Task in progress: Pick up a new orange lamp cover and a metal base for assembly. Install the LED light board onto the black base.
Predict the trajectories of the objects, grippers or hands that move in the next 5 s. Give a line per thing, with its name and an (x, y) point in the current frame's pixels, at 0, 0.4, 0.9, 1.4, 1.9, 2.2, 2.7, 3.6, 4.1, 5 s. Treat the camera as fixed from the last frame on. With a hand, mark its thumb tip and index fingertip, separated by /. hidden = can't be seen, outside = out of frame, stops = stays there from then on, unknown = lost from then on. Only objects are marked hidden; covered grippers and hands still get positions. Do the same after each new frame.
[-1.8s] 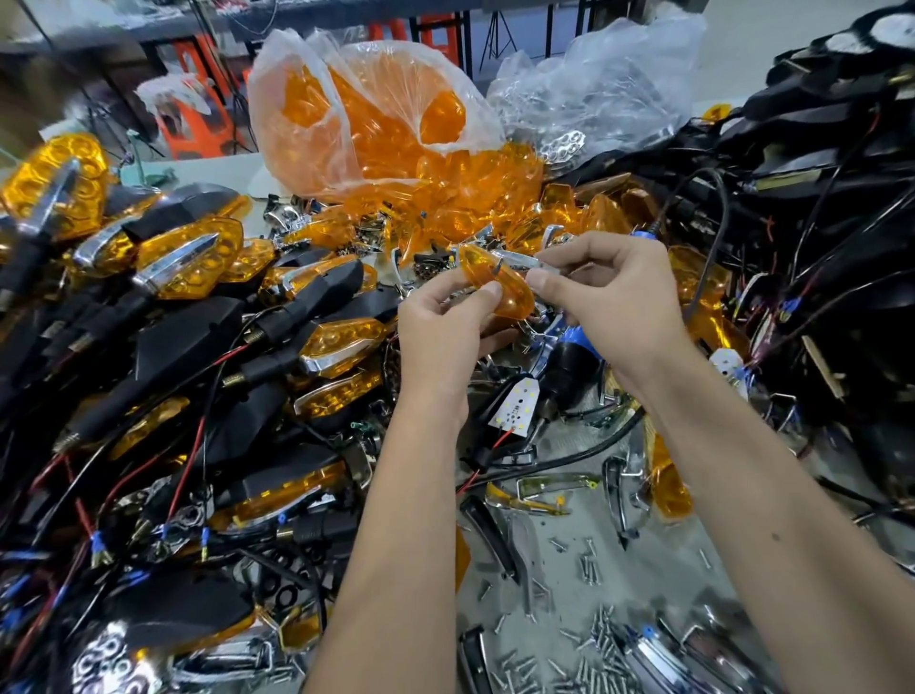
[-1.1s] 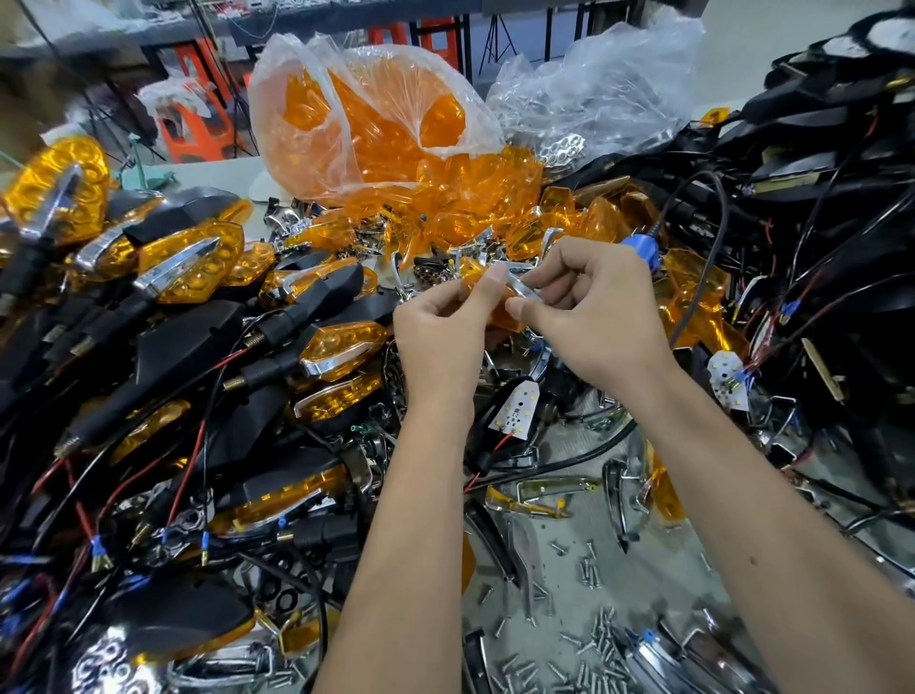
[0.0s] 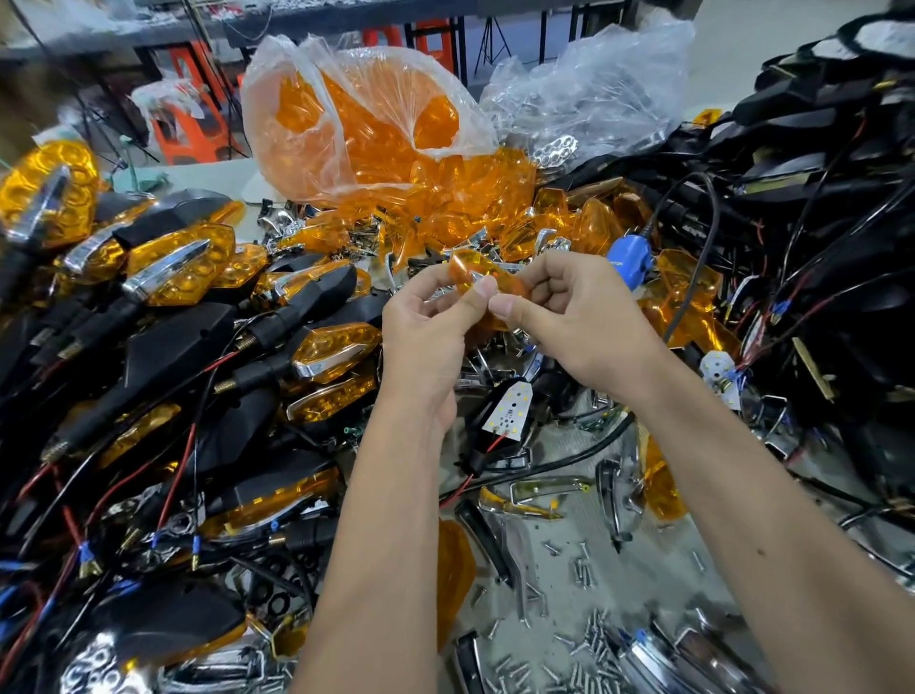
orange lamp cover: (485, 283) (533, 324) (601, 476) (568, 447) stops
black lamp base with cable: (722, 396) (722, 396) (722, 396) (722, 396) (810, 407) (862, 280) (490, 277) (493, 337) (502, 349) (492, 312)
white LED light board: (719, 376) (719, 376) (719, 376) (719, 376) (756, 289) (783, 225) (481, 243) (491, 311) (492, 331) (480, 307)
left hand: (488, 284)/(486, 281) (495, 272)/(513, 304) (523, 382)/(545, 357) (630, 313)/(644, 314) (758, 360)/(768, 358) (772, 234)/(765, 275) (480, 227)/(492, 240) (503, 306)/(509, 298) (496, 312)/(529, 279) (445, 279)/(474, 277)
right hand: (485, 299)/(510, 300) (529, 365)/(574, 340) (522, 460)/(577, 451) (783, 348)/(821, 384) (774, 383)/(813, 363) (762, 247)/(799, 271) (475, 220)/(466, 232) (497, 291)/(505, 296) (494, 293)/(498, 305) (483, 303)/(495, 314)

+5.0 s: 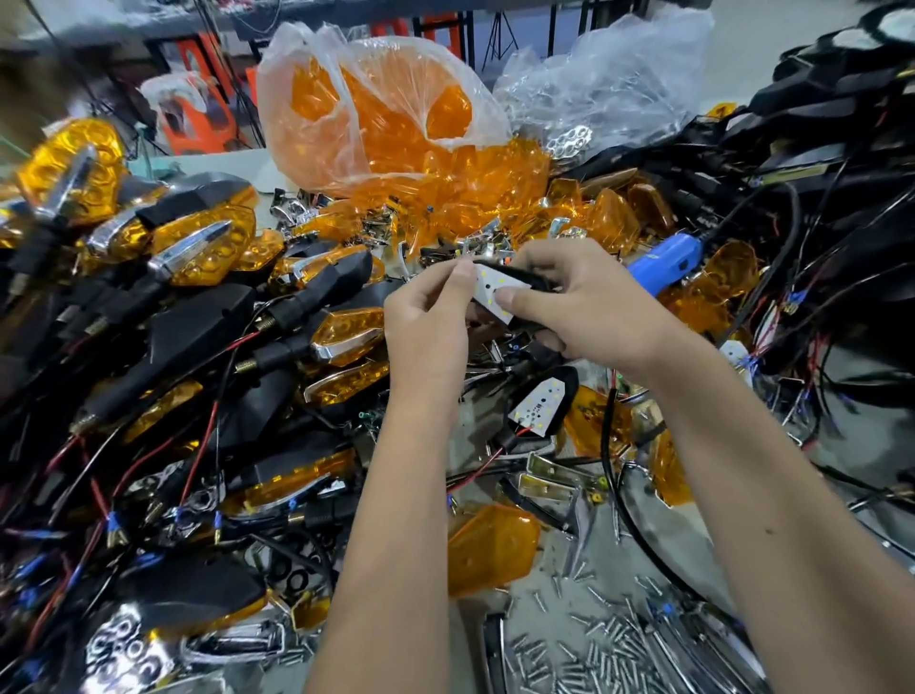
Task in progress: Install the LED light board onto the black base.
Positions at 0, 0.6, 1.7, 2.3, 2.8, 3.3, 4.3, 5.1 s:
black lamp base with cable: (515, 292) (509, 295) (516, 288) (515, 289) (514, 283) (505, 268) (491, 306) (493, 306)
white LED light board: (497, 292) (494, 299) (498, 284) (501, 288) (501, 285) (490, 261) (500, 295) (502, 295)
left hand: (463, 263)/(492, 261) (463, 280)/(485, 272) (466, 260)/(471, 250) (477, 269)/(473, 261) (465, 270)/(473, 258) (460, 244)/(475, 248) (493, 301)/(506, 314) (501, 300)/(498, 326)
right hand: (500, 288)/(512, 299) (495, 286)/(507, 299) (504, 277)/(505, 289) (511, 280)/(510, 294) (510, 274)/(508, 284) (504, 251)/(510, 271) (517, 265)/(522, 277) (520, 263)/(521, 277)

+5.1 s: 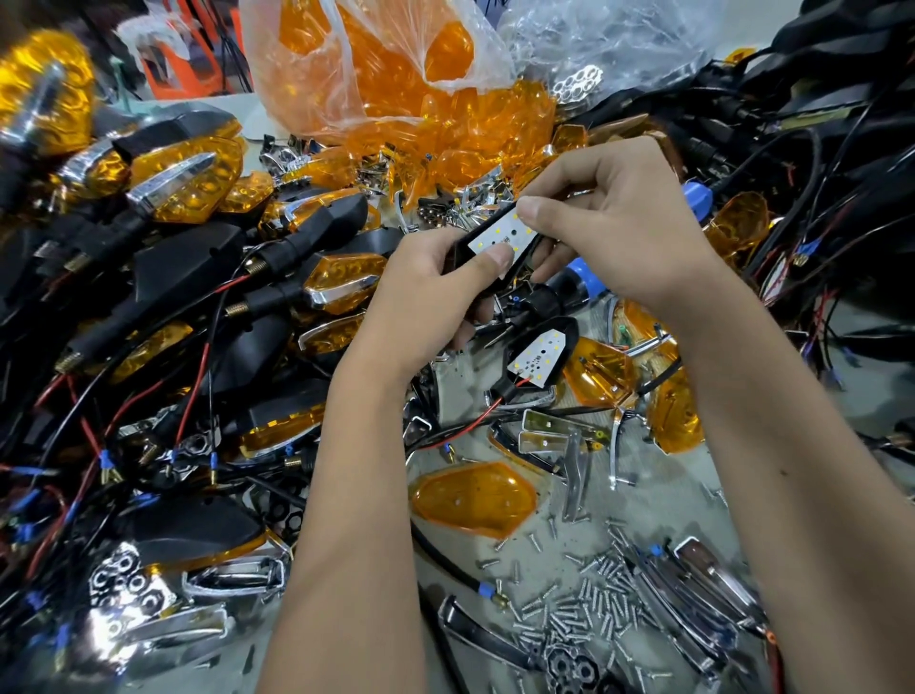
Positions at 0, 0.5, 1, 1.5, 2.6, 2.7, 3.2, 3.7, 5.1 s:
black lamp base with cable: (493, 252) (495, 257) (495, 260) (497, 251) (496, 249) (495, 249) (495, 252) (503, 240) (491, 303)
white LED light board: (503, 240) (503, 242) (503, 243) (507, 233) (506, 232) (506, 232) (507, 235) (515, 230) (500, 289)
left hand: (502, 245)/(498, 273) (510, 269)/(511, 247) (505, 269)/(489, 249) (513, 255)/(474, 257) (513, 242)/(491, 236) (511, 241)/(489, 237) (499, 257)/(487, 244) (457, 277)/(455, 273) (510, 298)/(508, 311)
right hand: (523, 205)/(524, 220) (516, 194)/(511, 209) (518, 193)/(516, 210) (519, 188)/(514, 208) (518, 188)/(519, 197) (518, 185)/(521, 199) (516, 188)/(517, 195) (532, 188)/(533, 199) (506, 253)/(518, 263)

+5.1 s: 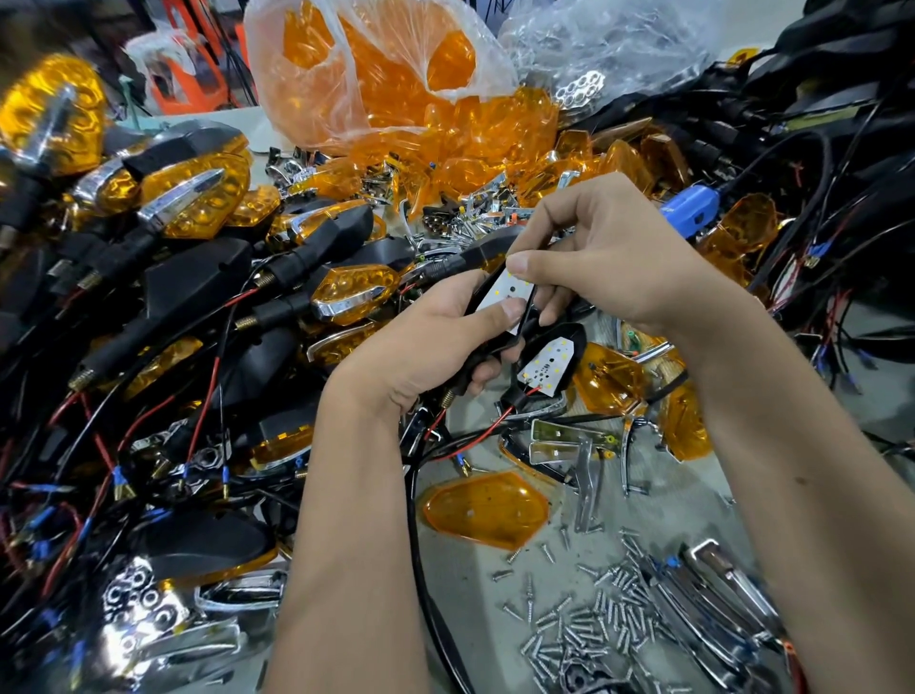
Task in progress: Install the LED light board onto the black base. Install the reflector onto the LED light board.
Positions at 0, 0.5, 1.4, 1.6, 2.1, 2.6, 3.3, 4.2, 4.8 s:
black lamp base with cable: (497, 312) (497, 308) (493, 301) (493, 301) (493, 301) (508, 321) (527, 290) (441, 279) (443, 284)
white LED light board: (506, 298) (505, 294) (501, 284) (501, 284) (500, 284) (512, 315) (527, 279) (436, 269) (440, 276)
left hand: (517, 307)/(515, 319) (514, 302)/(520, 309) (515, 304)/(490, 267) (515, 303)/(488, 273) (514, 305)/(495, 272) (527, 297)/(531, 275) (527, 266)/(558, 245) (431, 265)/(453, 258) (433, 271)/(450, 265)
right hand: (512, 261)/(524, 271) (509, 258)/(524, 263) (502, 243)/(520, 247) (503, 242)/(522, 246) (502, 240)/(516, 245) (510, 271)/(524, 277) (519, 241)/(528, 240) (515, 201)/(514, 228) (493, 209)/(484, 196)

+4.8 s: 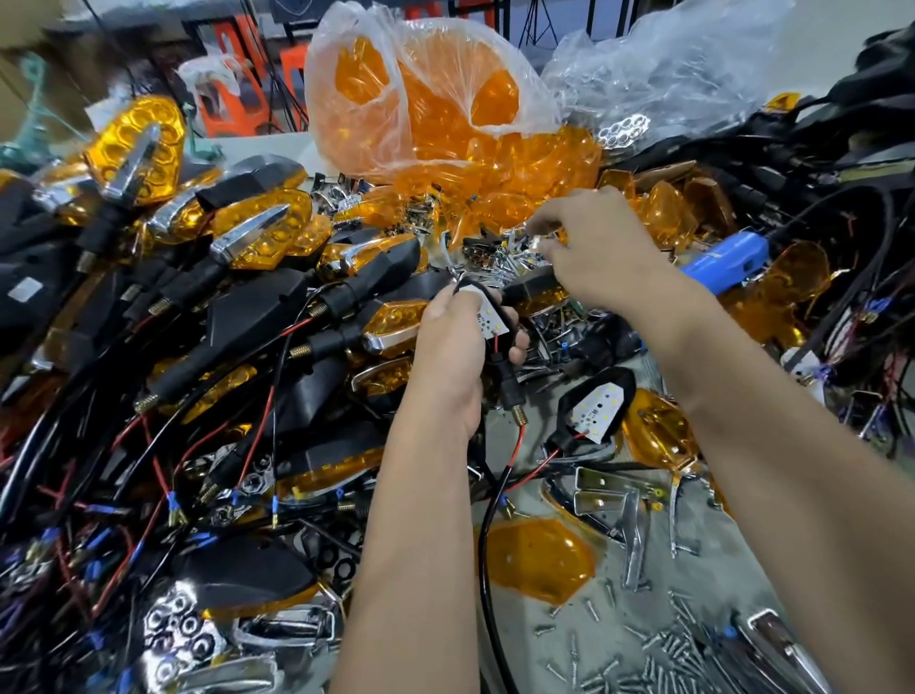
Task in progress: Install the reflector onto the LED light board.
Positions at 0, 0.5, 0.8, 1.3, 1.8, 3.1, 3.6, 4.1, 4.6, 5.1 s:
black lamp base with cable: (488, 319) (491, 325) (492, 325) (494, 329) (494, 329) (525, 319) (525, 317) (518, 327) (516, 303) (539, 284)
white LED light board: (485, 312) (490, 319) (490, 318) (492, 321) (492, 320) (522, 313) hidden hidden hidden hidden
chrome multi-hole reflector: hidden hidden (624, 233) (624, 233) (624, 233) (616, 228) (531, 296) (519, 312) (510, 290) (530, 276)
left hand: (478, 306)/(496, 302) (476, 311)/(497, 304) (478, 309)/(496, 308) (482, 309)/(502, 309) (486, 311)/(504, 310) (516, 300)/(541, 301) (501, 278)/(536, 271) (498, 285)/(537, 279) (509, 265)/(524, 255) (491, 250)/(519, 219)
right hand: (538, 246)/(529, 233) (587, 274)/(580, 268) (462, 246)/(429, 221) (419, 220)/(386, 211) (471, 228)/(461, 208) (595, 241)/(617, 241) (522, 295)/(516, 246) (512, 313)/(503, 268) (504, 297)/(525, 230) (527, 283)/(531, 277)

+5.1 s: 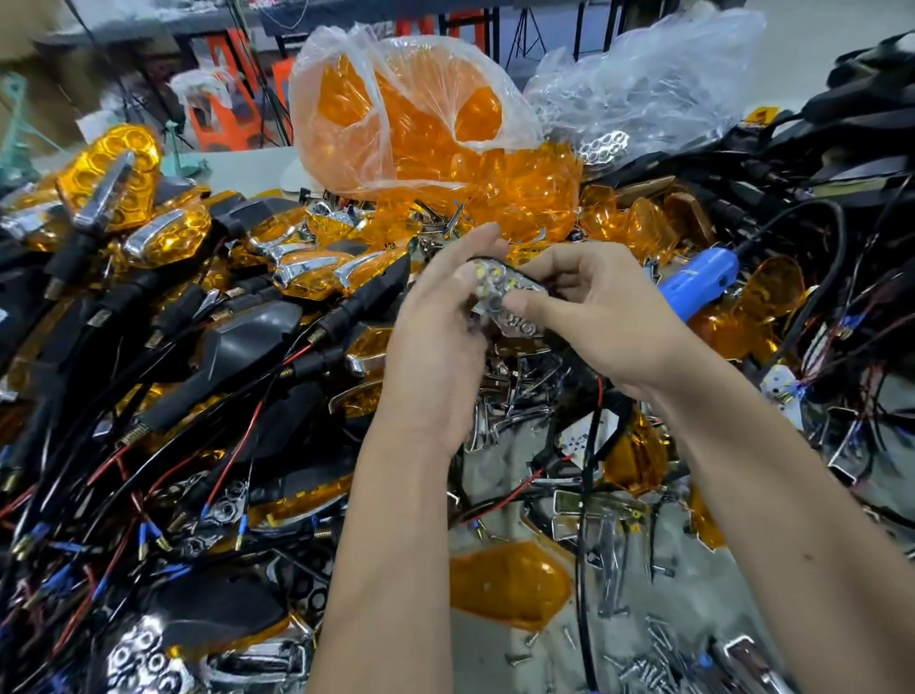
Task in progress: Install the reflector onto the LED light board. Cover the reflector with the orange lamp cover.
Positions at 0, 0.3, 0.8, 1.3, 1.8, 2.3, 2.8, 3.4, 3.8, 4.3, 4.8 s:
orange lamp cover: (636, 452) (636, 452) (636, 452) (636, 452) (636, 452) (636, 452) (683, 377) (617, 282) (578, 255) (551, 279) (518, 320)
black lamp base with cable: (515, 305) (515, 303) (519, 308) (514, 317) (499, 337) (465, 353) (473, 358) (507, 371) (498, 360) (490, 356) (475, 359)
chrome multi-hole reflector: (505, 298) (501, 297) (506, 302) (499, 310) (488, 326) (455, 341) (463, 347) (499, 362) (494, 353) (485, 347) (470, 349)
left hand: (465, 272)/(494, 240) (492, 285)/(490, 260) (499, 292)/(494, 264) (496, 284)/(492, 275) (478, 290)/(490, 284) (447, 270)/(458, 323) (462, 273)/(462, 327) (494, 287)/(490, 333) (468, 282)/(482, 331) (453, 275)/(478, 329) (444, 281)/(481, 303)
right hand: (503, 303)/(508, 297) (506, 302)/(507, 290) (521, 308)/(517, 277) (515, 309)/(506, 288) (491, 322)/(516, 335) (630, 389)/(664, 401) (674, 352)/(689, 368) (606, 277)/(595, 293) (570, 264)/(533, 200) (532, 312)/(522, 249) (480, 297)/(483, 278)

